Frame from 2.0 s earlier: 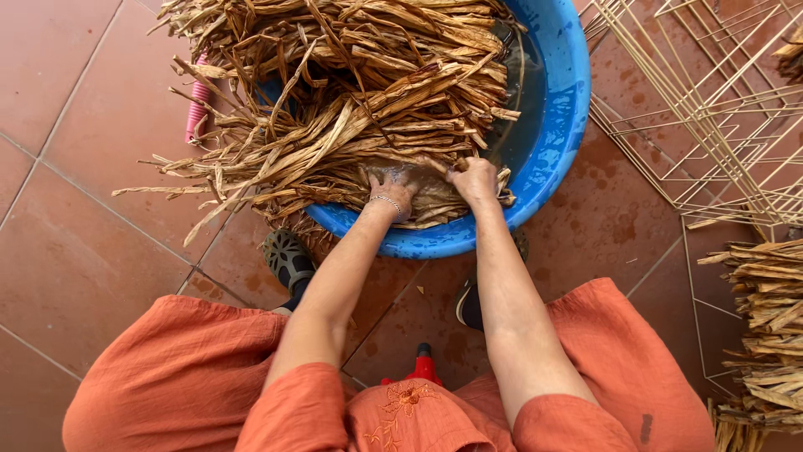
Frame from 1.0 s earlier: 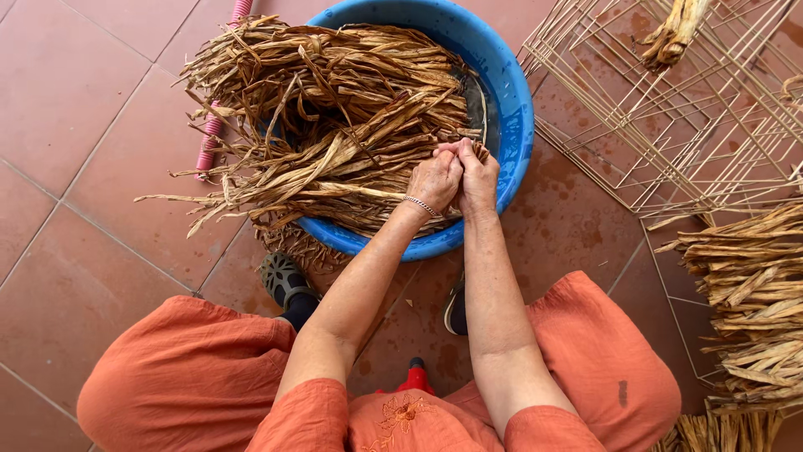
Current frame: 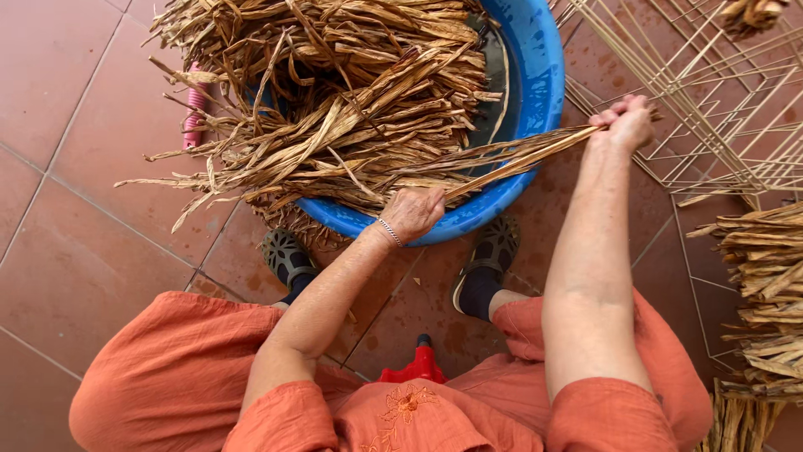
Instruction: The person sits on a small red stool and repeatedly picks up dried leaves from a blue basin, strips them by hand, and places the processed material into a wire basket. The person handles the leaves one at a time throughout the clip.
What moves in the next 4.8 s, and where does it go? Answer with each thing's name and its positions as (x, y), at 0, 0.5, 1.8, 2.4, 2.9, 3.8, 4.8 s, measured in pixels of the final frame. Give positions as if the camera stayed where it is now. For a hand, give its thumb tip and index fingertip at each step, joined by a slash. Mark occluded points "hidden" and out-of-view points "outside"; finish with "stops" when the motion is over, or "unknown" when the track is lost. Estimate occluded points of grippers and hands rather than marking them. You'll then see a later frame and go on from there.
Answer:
thick bundle of dried leaves: (483, 176) (523, 151) (464, 190) (457, 188) (486, 176) (556, 140) (471, 197)
left hand: (442, 202)/(435, 201) (374, 198)/(373, 196) (424, 146)/(422, 148) (465, 137)/(460, 139) (462, 181)/(454, 182) (345, 177)/(354, 153) (409, 131)/(414, 125)
right hand: (642, 88)/(635, 94) (712, 81)/(690, 87) (454, 124)/(457, 136) (470, 115)/(461, 120) (599, 82)/(584, 85) (772, 51)/(743, 43) (477, 120)/(472, 130)

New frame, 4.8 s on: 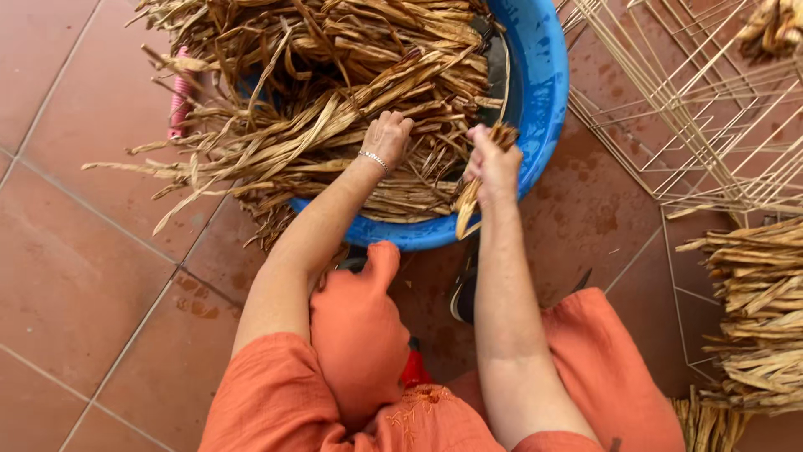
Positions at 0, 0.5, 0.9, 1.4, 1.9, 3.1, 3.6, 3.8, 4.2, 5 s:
thick bundle of dried leaves: (468, 203) (482, 177) (448, 183) (467, 164) (500, 166) (455, 185) (442, 188) (449, 201) (444, 199) (449, 178)
left hand: (407, 133)/(412, 126) (396, 128)/(397, 123) (455, 140)/(452, 137) (469, 159)/(459, 160) (423, 184)/(417, 184) (405, 160)/(406, 155) (406, 159)/(407, 141) (416, 160)/(415, 149) (412, 160)/(410, 151) (454, 133)/(454, 134)
right hand: (478, 126)/(472, 136) (410, 157)/(416, 153) (472, 119)/(455, 113) (506, 125)/(488, 129) (626, 105)/(608, 107) (459, 116)/(459, 129) (457, 129)/(456, 133) (456, 141)/(465, 144) (459, 137)/(451, 142) (470, 124)/(466, 110)

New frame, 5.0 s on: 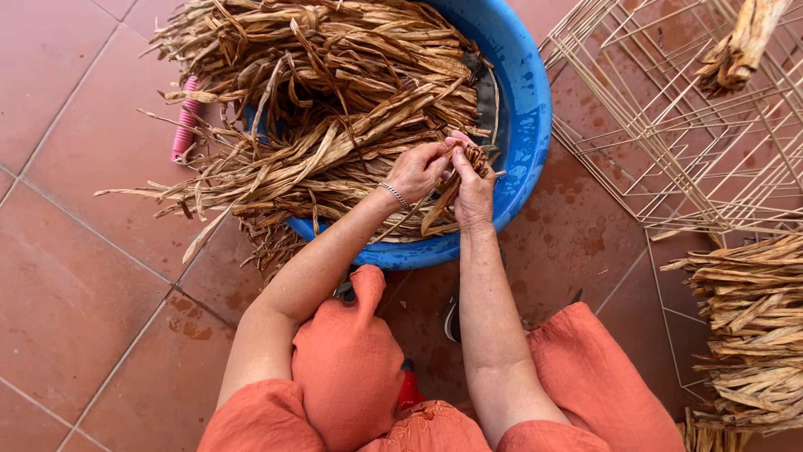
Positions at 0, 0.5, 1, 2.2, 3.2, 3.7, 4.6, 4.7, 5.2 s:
thick bundle of dried leaves: (442, 201) (470, 181) (504, 185) (454, 197) (446, 206) (481, 182) (480, 169) (464, 175) (466, 195)
left hand: (445, 159)/(446, 159) (454, 183)/(445, 189) (421, 206)/(413, 211) (376, 235)/(392, 194) (453, 168)/(461, 166) (438, 202)/(433, 204) (376, 188)/(380, 182) (384, 170)/(389, 162) (391, 156)/(389, 155)
right hand: (460, 150)/(456, 138) (516, 136)/(503, 137) (633, 136)/(619, 134) (423, 200)/(409, 180) (465, 159)/(465, 155) (577, 136)/(559, 143) (589, 111)/(572, 119) (510, 119)/(504, 124) (405, 194)/(400, 170)

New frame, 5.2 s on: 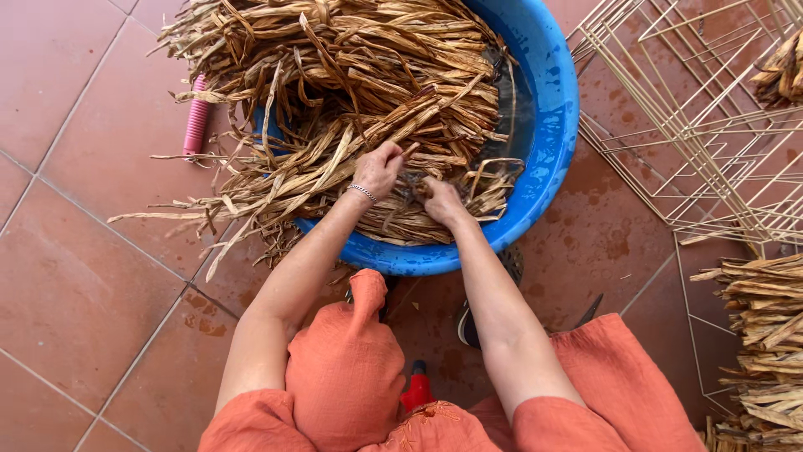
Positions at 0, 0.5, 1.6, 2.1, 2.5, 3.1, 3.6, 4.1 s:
thick bundle of dried leaves: (483, 195) (470, 193) (505, 180) (495, 199) (476, 201) (493, 175) (503, 182) (523, 182)
left hand: (404, 154)/(402, 153) (462, 157)/(469, 160) (374, 212)/(372, 209) (416, 162)/(426, 148) (448, 165)/(442, 167) (493, 173)/(483, 175) (455, 207)/(449, 204) (388, 209)/(384, 208)
right hand: (419, 193)/(414, 168) (470, 144)/(469, 145) (655, 109)/(644, 117) (501, 149)/(512, 151) (482, 151)/(479, 146) (518, 142)/(511, 146) (621, 132)/(604, 135) (690, 156)/(672, 158)

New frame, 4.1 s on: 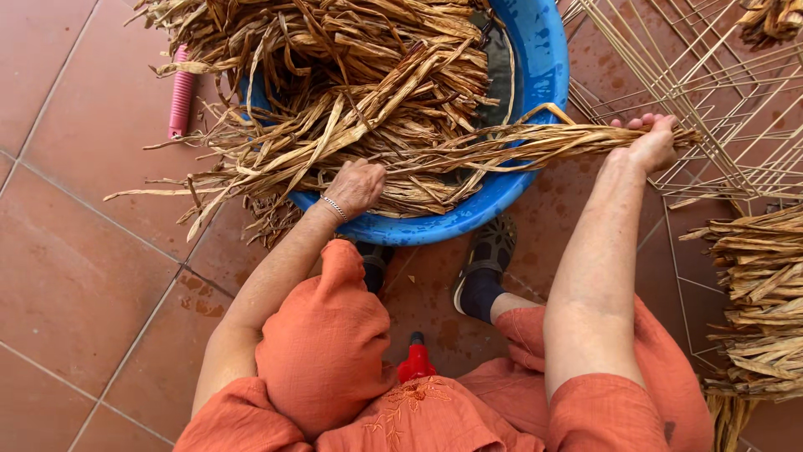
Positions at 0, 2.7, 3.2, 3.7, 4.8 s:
thick bundle of dried leaves: (514, 147) (488, 17) (471, 103) outside outside
left hand: (381, 180)/(377, 179) (367, 69)/(359, 53) (316, 65)/(324, 43) outside (417, 124)/(419, 120)
right hand: (679, 115)/(661, 118) outside (615, 104)/(609, 85) outside (686, 129)/(802, 96)

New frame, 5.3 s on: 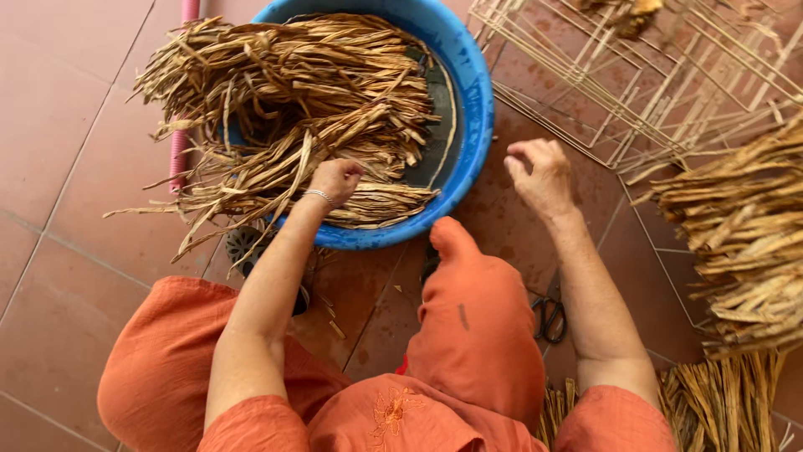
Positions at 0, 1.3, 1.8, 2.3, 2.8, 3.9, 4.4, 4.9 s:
thin bunch of dried leaves: (314, 176) (429, 175) (453, 176) (461, 195) (445, 201) (397, 186) (408, 173) (417, 173)
left hand: (359, 172)/(362, 170) (455, 150)/(459, 164) (460, 169)/(460, 178) (452, 199)/(443, 202) (415, 210)/(408, 210) (374, 185)/(372, 181) (354, 148)/(350, 139) (416, 176)/(414, 173)
right hand: (510, 156)/(514, 146) (465, 129)/(447, 136) (502, 103)/(488, 110) (554, 124)/(544, 121) (581, 135)/(577, 127) (414, 187)/(408, 185) (420, 152)/(417, 146) (430, 145)/(421, 143)

